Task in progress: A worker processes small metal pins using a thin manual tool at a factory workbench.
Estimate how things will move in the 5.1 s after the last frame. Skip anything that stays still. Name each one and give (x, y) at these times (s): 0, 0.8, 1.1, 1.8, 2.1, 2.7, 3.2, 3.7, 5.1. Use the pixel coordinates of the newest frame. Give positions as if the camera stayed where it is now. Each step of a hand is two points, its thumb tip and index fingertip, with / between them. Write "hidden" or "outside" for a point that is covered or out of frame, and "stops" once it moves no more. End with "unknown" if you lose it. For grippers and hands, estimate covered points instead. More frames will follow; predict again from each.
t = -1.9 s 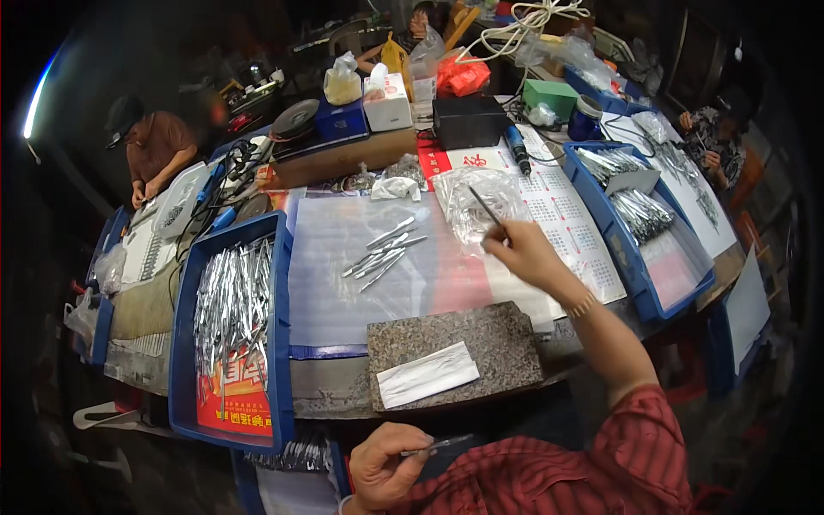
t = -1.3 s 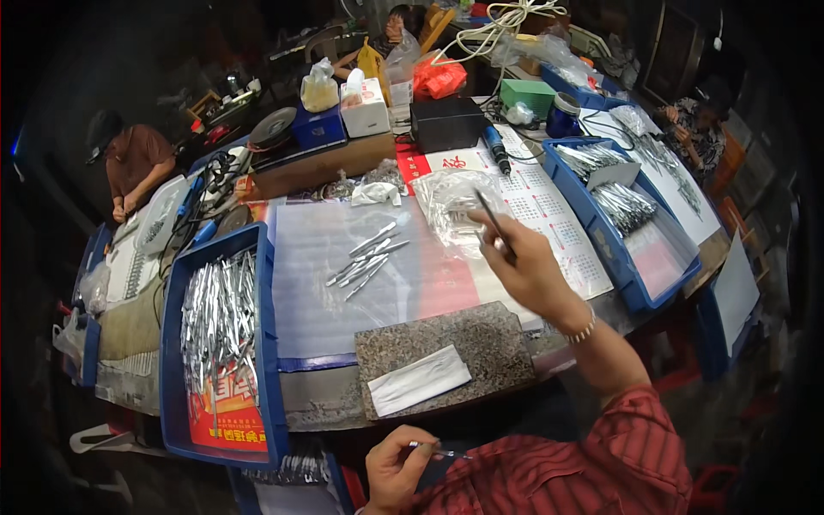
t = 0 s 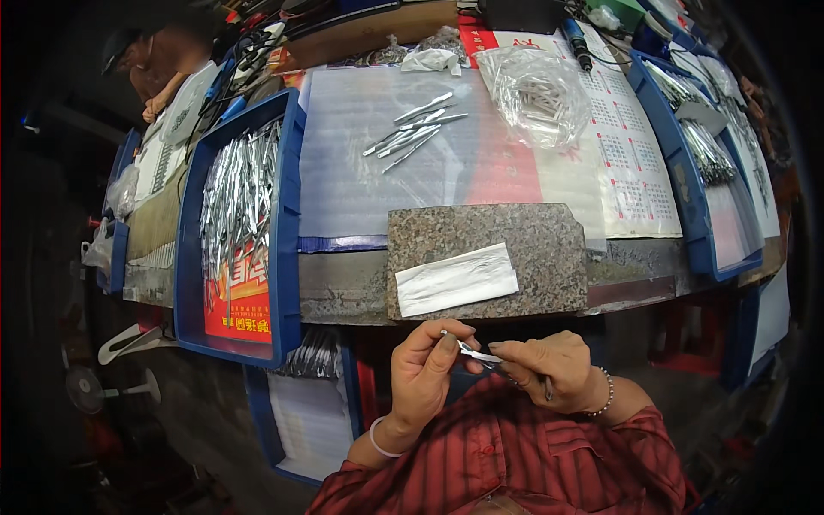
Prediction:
thin screwdriver-like tool with dark handle: (547, 385) (512, 390) (496, 414) (517, 347) (553, 290) (559, 352) (463, 350) (465, 350) (523, 324)
slim silver metal pin: (470, 351) (469, 356) (470, 358) (470, 322) (463, 297) (462, 299) (431, 306) (433, 305) (456, 371)
left hand: (448, 341)/(464, 328) (448, 343)/(462, 335) (446, 343)/(461, 337) (445, 330)/(446, 321) (439, 311)/(439, 299) (438, 316)/(440, 302) (414, 321)/(413, 308) (414, 319)/(413, 306) (422, 384)/(418, 382)
right hand: (500, 366)/(495, 344) (492, 385)/(478, 362) (486, 382)/(480, 362) (504, 333)/(497, 304) (542, 296)/(519, 270) (500, 333)/(497, 310) (430, 344)/(440, 315) (453, 414)/(432, 308) (488, 359)/(484, 350)

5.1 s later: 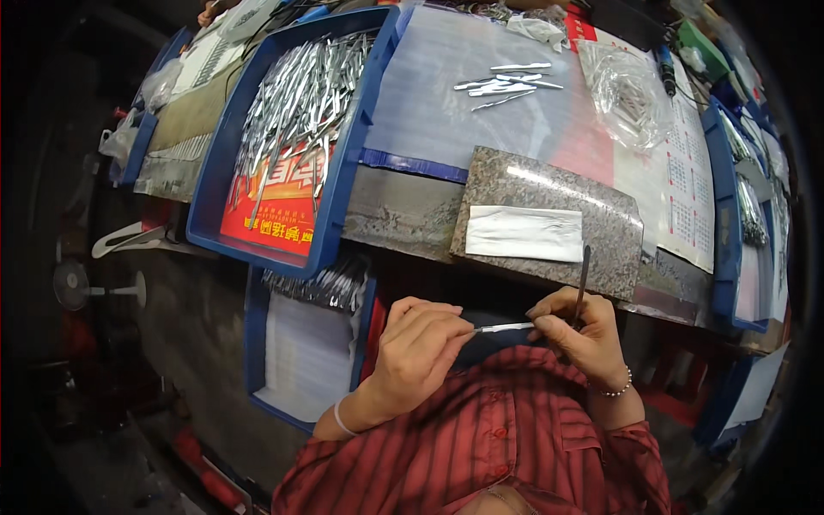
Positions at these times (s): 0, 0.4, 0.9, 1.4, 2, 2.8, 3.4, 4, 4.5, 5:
thin screwdriver-like tool with dark handle: (579, 296) (564, 314) (506, 330) (476, 326) (493, 336) (553, 327) (576, 304) (611, 91) (593, 110) (615, 84)
slim silver metal pin: (503, 327) (492, 335) (462, 346) (326, 305) hidden hidden hidden hidden hidden hidden
slim silver metal pin: (521, 67) (521, 67) (521, 67) (521, 67) (521, 67) (510, 73) (550, 276) (503, 309) (509, 320) (505, 329)
left hand: (464, 333)/(464, 330) (456, 342)/(458, 333) (442, 349)/(446, 342) (332, 309)/(331, 304) (374, 317)/(376, 305) (496, 79)/(488, 76) (560, 302)/(570, 281) (494, 304)/(505, 299) (499, 309)/(510, 293) (495, 312)/(506, 299)
right hand: (538, 322)/(533, 313) (522, 331)/(521, 322) (483, 346)/(480, 336) (465, 346)/(467, 334) (485, 352)/(482, 341) (549, 342)/(541, 332) (548, 330)/(534, 314) (626, 115)/(625, 113) (613, 126)/(614, 123) (624, 106)/(623, 101)

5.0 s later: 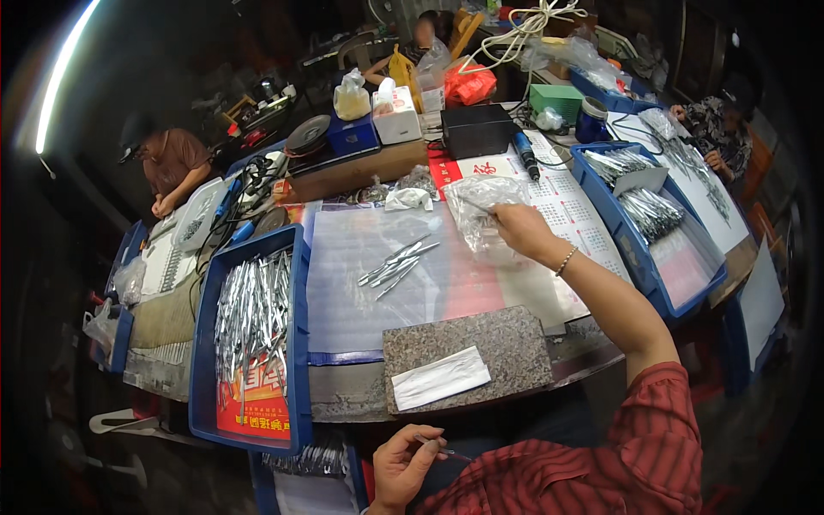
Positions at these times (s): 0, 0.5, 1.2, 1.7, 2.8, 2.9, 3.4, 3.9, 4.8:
thin screwdriver-like tool with dark handle: (485, 210) (482, 323) (499, 429) (494, 451) (473, 467) (488, 478) (537, 381) (498, 381) (449, 394)
slim silver metal pin: (444, 451) (457, 435) (456, 423) (450, 431) (442, 426) (446, 429) (438, 396) (446, 398) (418, 399)
left hand: (435, 441)/(440, 430) (445, 421)/(450, 406) (435, 422)/(438, 410) (423, 420)/(439, 411) (420, 418)/(435, 412) (422, 419)/(437, 413) (426, 411)/(421, 406) (428, 409)/(426, 400) (412, 408)/(408, 398)
right hand: (499, 224)/(497, 219) (486, 350)/(464, 308) (488, 434)/(470, 417) (485, 448)/(459, 429) (471, 446)/(453, 430) (472, 444)/(463, 436) (506, 395)/(496, 372) (463, 387)/(464, 376) (412, 407)/(425, 396)

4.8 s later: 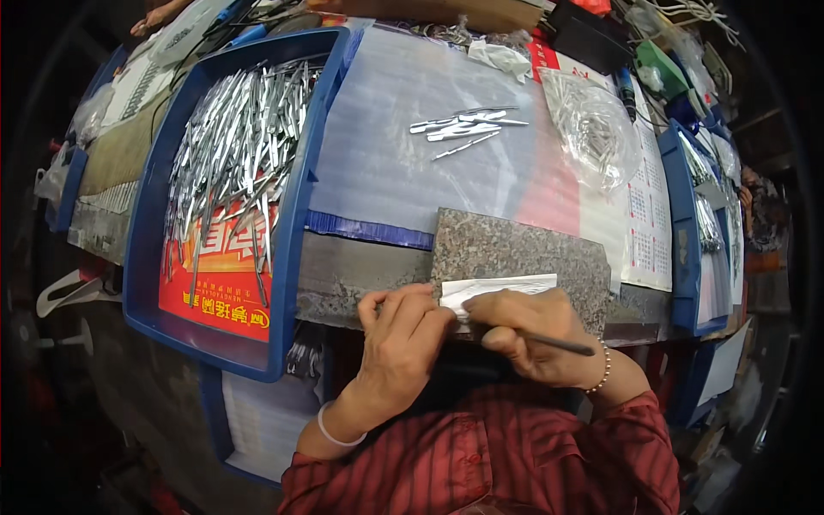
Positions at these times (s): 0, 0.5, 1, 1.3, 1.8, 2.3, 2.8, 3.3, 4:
thin screwdriver-like tool with dark handle: (530, 336) (533, 330) (629, 334) (625, 333) (595, 355) (599, 346) (599, 375) (627, 337) (569, 117)
slim silver metal pin: (463, 321) (463, 322) (478, 314) (462, 345) (323, 378) (270, 358) hidden hidden hidden
slim silver metal pin: (466, 145) (466, 145) (466, 145) (466, 145) (466, 145) (466, 145) (466, 145) (434, 160) (475, 415)
left hand: (443, 326)/(448, 315) (441, 326)/(445, 318) (434, 323)/(437, 317) (411, 359)/(411, 357) (301, 404)/(296, 405) (289, 363)/(287, 361) (459, 203)/(463, 187) (412, 173)/(403, 172) (428, 402)/(422, 390)
right hand: (472, 340)/(491, 328) (480, 339)/(491, 322) (621, 323)/(589, 319) (605, 331)/(588, 325) (556, 360)/(547, 362) (615, 306)/(578, 290) (567, 404)/(560, 395) (605, 354)/(597, 346) (583, 142)/(583, 133)

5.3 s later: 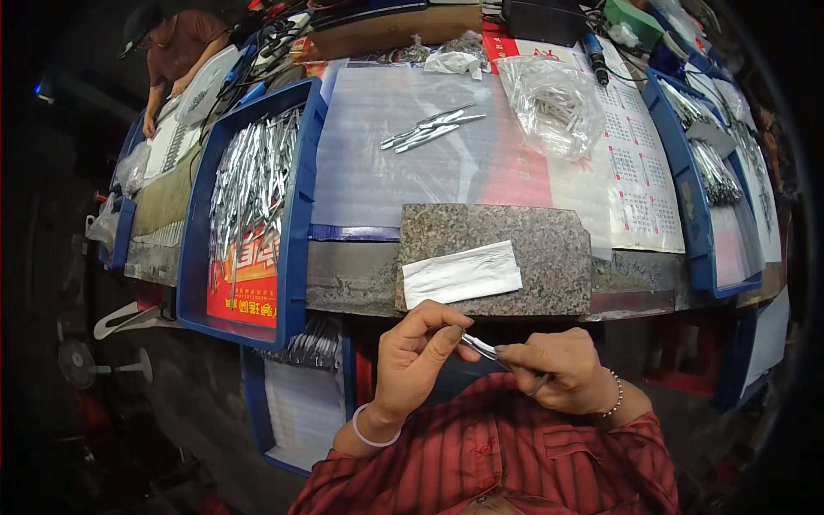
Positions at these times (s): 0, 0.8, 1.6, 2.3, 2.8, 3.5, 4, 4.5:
thin screwdriver-like tool with dark handle: (541, 381) (518, 400) (583, 313) (561, 299) (495, 347) (549, 281) (602, 286) (541, 310)
slim silver metal pin: (479, 346) (477, 352) (474, 292) (474, 296) (448, 300) (466, 293) (461, 292) (460, 346)
left hand: (456, 332)/(465, 322) (457, 353)/(459, 340) (440, 304)/(443, 293) (441, 306)/(444, 294) (424, 308)/(425, 295) (427, 303)/(426, 293) (415, 306)/(416, 300) (415, 360)/(410, 358)
right hand: (512, 373)/(500, 350) (510, 374)/(506, 360) (594, 333)/(557, 289) (524, 300)/(505, 262) (443, 320)/(441, 296) (512, 285)/(496, 262) (571, 274)/(548, 267) (497, 333)/(491, 326)

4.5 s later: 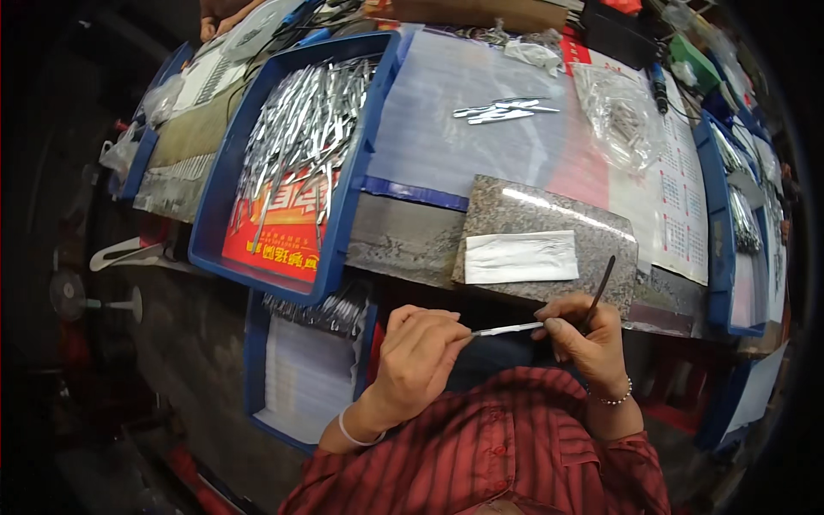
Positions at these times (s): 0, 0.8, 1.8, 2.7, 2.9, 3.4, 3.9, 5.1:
thin screwdriver-like tool with dark handle: (594, 305) (570, 321) (560, 318) (592, 280) (556, 275) (681, 332) (586, 344) (633, 331)
slim silver metal pin: (506, 330) (487, 339) (485, 339) (516, 270) (515, 270) (416, 332) (322, 324) hidden
left hand: (460, 337)/(461, 333) (447, 349)/(448, 340) (452, 351)/(459, 338) (495, 280)/(499, 268) (496, 286)/(504, 269) (379, 354)/(376, 347) (344, 330)/(343, 326) (508, 167)/(514, 159)
right hand: (548, 321)/(541, 314) (527, 332)/(520, 323) (518, 330)/(513, 323) (539, 270)/(539, 247) (521, 270)/(519, 257) (678, 320)/(653, 301) (547, 340)/(537, 337) (596, 337)/(595, 318)

